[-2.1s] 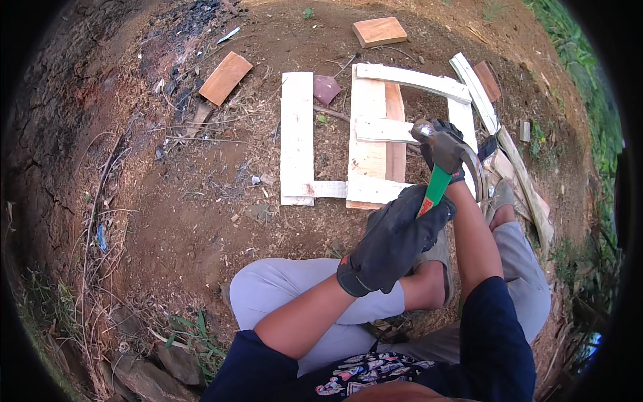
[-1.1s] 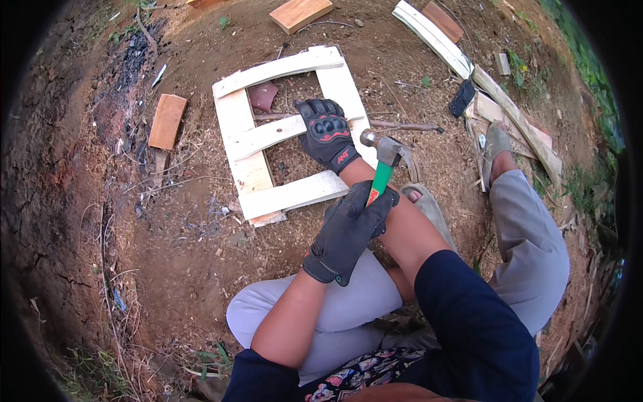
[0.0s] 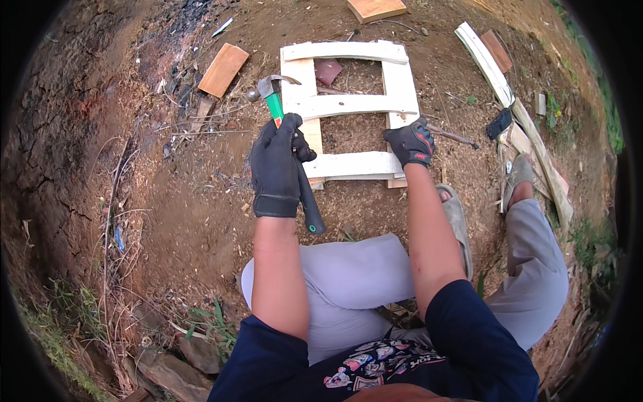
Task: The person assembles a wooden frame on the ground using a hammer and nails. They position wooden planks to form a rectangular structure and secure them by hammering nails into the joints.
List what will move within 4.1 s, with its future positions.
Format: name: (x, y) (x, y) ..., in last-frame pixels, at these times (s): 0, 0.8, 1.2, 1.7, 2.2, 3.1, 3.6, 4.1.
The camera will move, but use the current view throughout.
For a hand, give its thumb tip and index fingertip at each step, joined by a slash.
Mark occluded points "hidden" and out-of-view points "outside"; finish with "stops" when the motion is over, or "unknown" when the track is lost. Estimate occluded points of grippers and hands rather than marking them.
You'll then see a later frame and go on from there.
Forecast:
claw hammer with green and black handle: (283, 136) (286, 136) (285, 137) (285, 138) (285, 138) (290, 136) (220, 154) (253, 155)
left hand: (290, 117)/(299, 123) (290, 117)/(299, 122) (291, 118)/(299, 122) (289, 119)/(298, 122) (289, 117)/(299, 122) (295, 117)/(303, 121) (245, 133)/(237, 151) (269, 135)/(260, 151)
right hand: (389, 133)/(415, 125) (388, 130)/(412, 126) (389, 130)/(412, 126) (386, 131)/(412, 126) (388, 131)/(413, 126) (387, 134)/(416, 124) (415, 137)/(422, 133) (405, 149)/(408, 128)

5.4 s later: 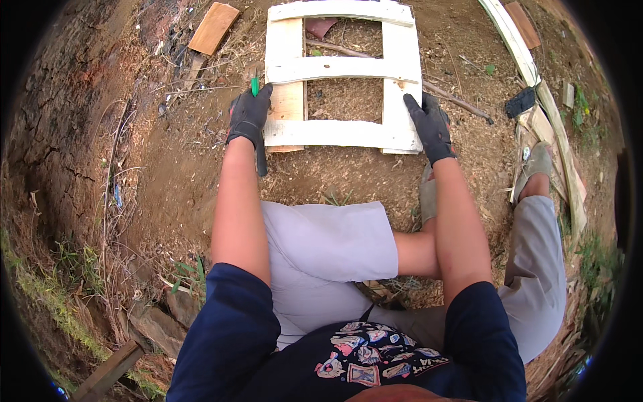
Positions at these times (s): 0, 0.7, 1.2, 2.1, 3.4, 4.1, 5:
claw hammer with green and black handle: (255, 103) (256, 99) (256, 95) (264, 45) (267, 41) (251, 52) (205, 123)
wooden frame with three cross slats: (344, 68) (345, 68) (346, 68) (346, 73) (343, 70) (329, 68) (344, 66)
left hand: (269, 87)/(262, 102) (268, 82)/(264, 98) (268, 82)/(262, 96) (274, 35)/(267, 50) (277, 39)/(267, 48) (263, 44)/(268, 47) (195, 95)/(208, 87)
right hand: (408, 97)/(416, 97) (409, 100)/(414, 96) (412, 100)/(420, 99) (323, 76)/(324, 59) (301, 42)/(317, 42) (324, 90)/(340, 66) (350, 134)/(352, 116)

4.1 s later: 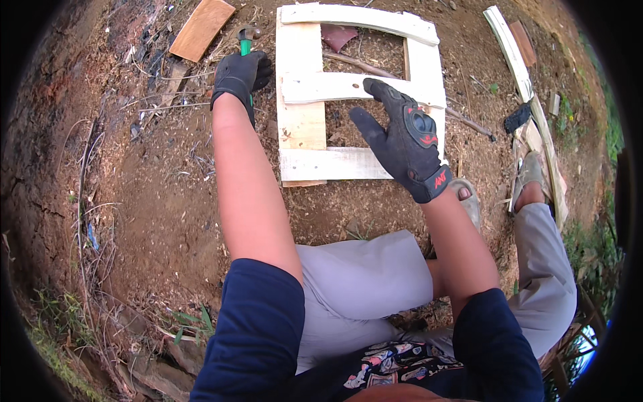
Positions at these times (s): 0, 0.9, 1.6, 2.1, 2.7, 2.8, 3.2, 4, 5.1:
claw hammer with green and black handle: (246, 58) (209, 158) (191, 156) (186, 158) (361, 147) (453, 178) (562, 158) (530, 161) (505, 180)
wooden frame with three cross slats: (362, 88) (367, 84) (488, 62) (503, 72) (509, 81) stops
left hand: (261, 49)/(266, 53) (195, 118)/(210, 105) (166, 126)/(186, 105) (164, 129)/(180, 113) (361, 110)/(386, 79) (470, 181)/(483, 138) (409, 248)/(386, 201) (217, 131)/(208, 133) (270, 151)/(270, 147)
right hand: (357, 116)/(373, 86) (367, 159)/(370, 139) (485, 136)/(490, 117) (502, 131)/(506, 115) (428, 206)/(435, 148) (468, 232)/(473, 190) (554, 199)/(555, 187) (532, 196)/(528, 189) (510, 214)/(511, 201)

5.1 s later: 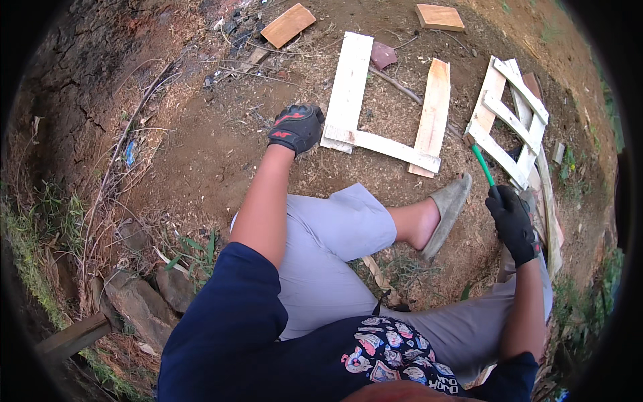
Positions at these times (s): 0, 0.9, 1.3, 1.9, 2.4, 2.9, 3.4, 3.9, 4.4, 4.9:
claw hammer with green and black handle: (488, 176) (425, 180) (427, 182) (431, 183) (434, 188) (440, 145) (416, 141) (434, 131) (431, 137) (453, 159)
left hand: (319, 121)/(318, 120) (325, 127)/(324, 124) (330, 127)/(326, 123) (330, 133)/(327, 128) (333, 132)/(327, 127) (411, 193)/(400, 187) (406, 205)/(400, 193) (415, 186)/(412, 178) (386, 172)/(387, 165) (326, 120)/(322, 115)
right hand: (491, 201)/(494, 196) (440, 215)/(444, 196) (441, 216)/(445, 198) (443, 216)/(446, 202) (443, 220)/(449, 206) (425, 188)/(435, 178) (414, 190)/(420, 175) (413, 180)/(429, 171) (420, 187)/(431, 174) (441, 200)/(451, 194)

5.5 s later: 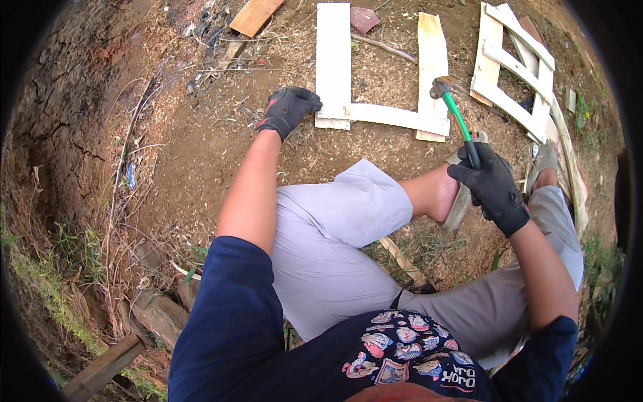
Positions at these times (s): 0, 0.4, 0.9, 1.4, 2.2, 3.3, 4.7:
claw hammer with green and black handle: (458, 120) (456, 119) (454, 121) (383, 125) (349, 126) (355, 125) (370, 124)
left hand: (319, 106)/(313, 102) (324, 107)/(318, 103) (325, 109)/(318, 105) (329, 111)/(323, 106) (330, 108)/(326, 101) (330, 113)/(328, 105) (320, 114)/(311, 111)
right hand: (453, 170)/(463, 158) (452, 171)/(463, 157) (450, 170)/(462, 162) (406, 159)/(407, 145) (370, 152)/(374, 144) (371, 152)/(376, 148) (386, 147)/(390, 143)

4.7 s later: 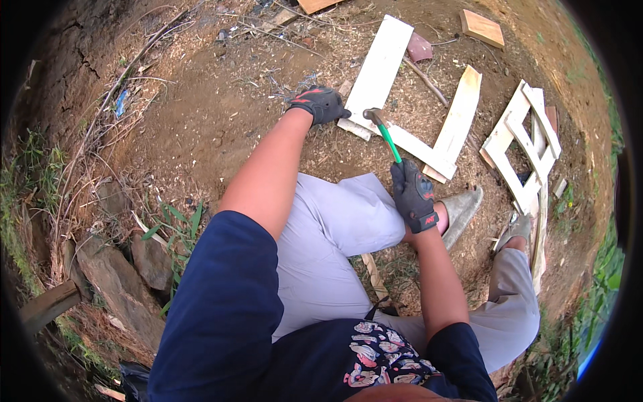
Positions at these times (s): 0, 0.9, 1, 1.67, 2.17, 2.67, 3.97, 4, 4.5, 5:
claw hammer with green and black handle: (390, 144) (386, 141) (394, 142) (385, 142) (389, 144) (398, 144) (403, 137) (408, 138) (385, 126) (391, 122)
right hand: (397, 170)/(400, 167) (395, 166)/(398, 163) (396, 166)/(399, 163) (393, 163)/(398, 163) (393, 167)/(397, 165) (392, 168)/(397, 166) (392, 163)/(397, 161) (390, 163)/(395, 162) (395, 150)/(404, 154) (390, 153)/(398, 156)

